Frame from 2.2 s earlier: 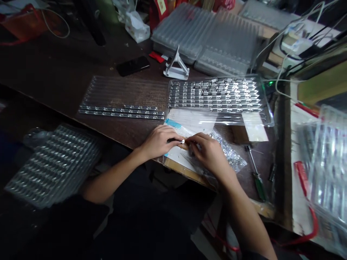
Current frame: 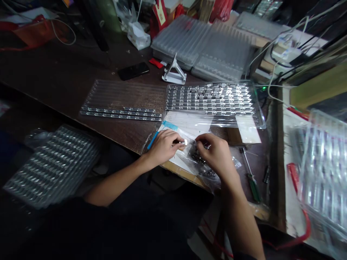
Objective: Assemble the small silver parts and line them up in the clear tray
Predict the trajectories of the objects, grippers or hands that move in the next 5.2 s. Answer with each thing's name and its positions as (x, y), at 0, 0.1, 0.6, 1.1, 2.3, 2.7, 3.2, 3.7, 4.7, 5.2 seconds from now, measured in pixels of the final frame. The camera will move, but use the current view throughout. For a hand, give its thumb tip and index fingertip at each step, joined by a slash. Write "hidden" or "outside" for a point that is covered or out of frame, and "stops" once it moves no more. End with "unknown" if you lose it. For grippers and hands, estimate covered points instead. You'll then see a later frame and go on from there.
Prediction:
small silver metal part: (184, 142) (184, 142) (169, 134) (159, 110) hidden hidden hidden hidden hidden hidden
small silver metal part: hidden hidden hidden hidden (202, 108) (201, 120) (179, 143) (178, 141) (170, 136) (178, 141)
left hand: (184, 143)/(182, 144) (183, 143)/(182, 143) (169, 135)/(170, 127) (158, 107)/(159, 107) (201, 110)/(202, 109) (199, 121)/(200, 120) (178, 141)/(180, 140) (177, 140)/(180, 139) (173, 137)/(174, 134) (177, 142)/(178, 139)
right hand: (199, 142)/(195, 142) (198, 143)/(193, 143) (181, 144)/(175, 144) (188, 142)/(183, 141) (200, 152)/(194, 153) (199, 147)/(192, 146) (196, 145)/(188, 143) (190, 145)/(182, 144) (177, 145)/(172, 142) (191, 139)/(187, 138)

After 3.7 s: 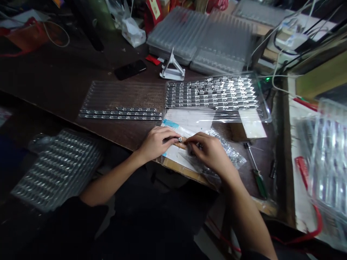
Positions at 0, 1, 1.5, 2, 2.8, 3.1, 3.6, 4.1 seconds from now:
small silver metal part: (179, 139) (171, 135) (179, 139) (179, 141) (173, 135) (176, 133) (186, 140) (181, 138)
left hand: (178, 139)/(181, 138) (174, 136)/(175, 133) (179, 140)/(179, 137) (178, 142)/(180, 140) (174, 136)/(175, 135) (177, 134)/(178, 132) (185, 142)/(184, 141) (181, 138)/(182, 137)
right hand: (192, 143)/(184, 143) (178, 143)/(173, 141) (193, 136)/(189, 136) (187, 139)/(183, 139) (183, 142)/(177, 139) (200, 139)/(199, 139) (200, 140)/(196, 140) (192, 138)/(187, 138)

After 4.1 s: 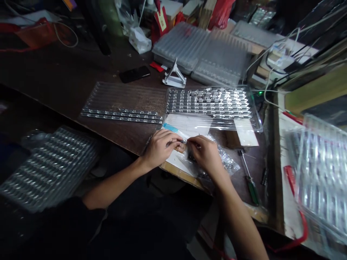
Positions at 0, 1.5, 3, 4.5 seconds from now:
left hand: (181, 142)/(181, 141) (174, 110)/(177, 111) (178, 145)/(177, 145) (184, 145)/(182, 145)
right hand: (190, 143)/(185, 143) (196, 157)/(193, 158) (189, 146)/(183, 146) (196, 144)/(192, 144)

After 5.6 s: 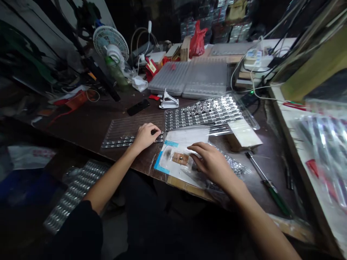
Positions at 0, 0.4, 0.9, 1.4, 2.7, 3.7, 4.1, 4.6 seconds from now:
small silver metal part: hidden hidden hidden (180, 149) (175, 155) (179, 156) (158, 141) (158, 132)
left hand: (159, 131)/(160, 133) (159, 132)/(161, 131) (220, 123)/(218, 121) (179, 149)/(182, 149) (175, 156)/(175, 155) (179, 156)/(177, 154) (159, 142)/(160, 139) (158, 132)/(159, 131)
right hand: (192, 155)/(186, 150) (206, 170)/(201, 169) (202, 168)/(195, 170) (200, 163)/(194, 164) (187, 159)/(184, 159) (190, 154)/(188, 155) (182, 161)/(178, 162) (188, 155)/(183, 152)

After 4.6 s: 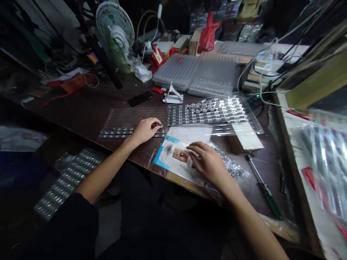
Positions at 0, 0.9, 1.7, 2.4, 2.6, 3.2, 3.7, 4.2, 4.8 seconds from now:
small silver metal part: hidden hidden (178, 148) (179, 154) (172, 152) (185, 155) (186, 155) (170, 147) (161, 130)
left hand: (160, 126)/(162, 126) (215, 122)/(217, 121) (178, 148)/(179, 147) (177, 152)/(177, 152) (172, 152)/(173, 151) (186, 157)/(183, 155) (185, 156)/(184, 156) (169, 148)/(170, 143) (161, 126)/(161, 128)
right hand: (190, 153)/(185, 149) (205, 168)/(200, 170) (206, 155)/(194, 153) (189, 155)/(184, 154) (181, 157)/(178, 157) (197, 159)/(196, 160) (196, 153)/(193, 153) (182, 158)/(177, 158) (187, 155)/(181, 151)

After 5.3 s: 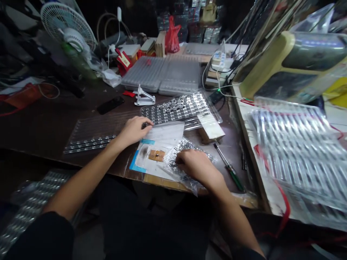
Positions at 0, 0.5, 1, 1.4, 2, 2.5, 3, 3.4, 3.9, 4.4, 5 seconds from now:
small silver metal part: hidden hidden (155, 149) (155, 155) (147, 155) (160, 153) (161, 154) (154, 151) (138, 147) (130, 130) hidden
left hand: (151, 126)/(153, 126) (208, 114)/(207, 112) (155, 147)/(156, 147) (155, 154)/(154, 155) (149, 155)/(148, 154) (161, 155)/(159, 153) (162, 156)/(159, 155) (155, 152)/(153, 153) (137, 147)/(137, 143) (130, 131)/(133, 130) (136, 131)/(137, 132)
right hand: (183, 163)/(179, 165) (180, 161)/(174, 163) (171, 153)/(167, 155) (166, 153)/(161, 155) (156, 156)/(154, 157) (169, 161)/(170, 161) (171, 157)/(167, 158) (167, 151)/(165, 154) (156, 158)/(154, 158) (163, 151)/(160, 151) (170, 155)/(167, 158)

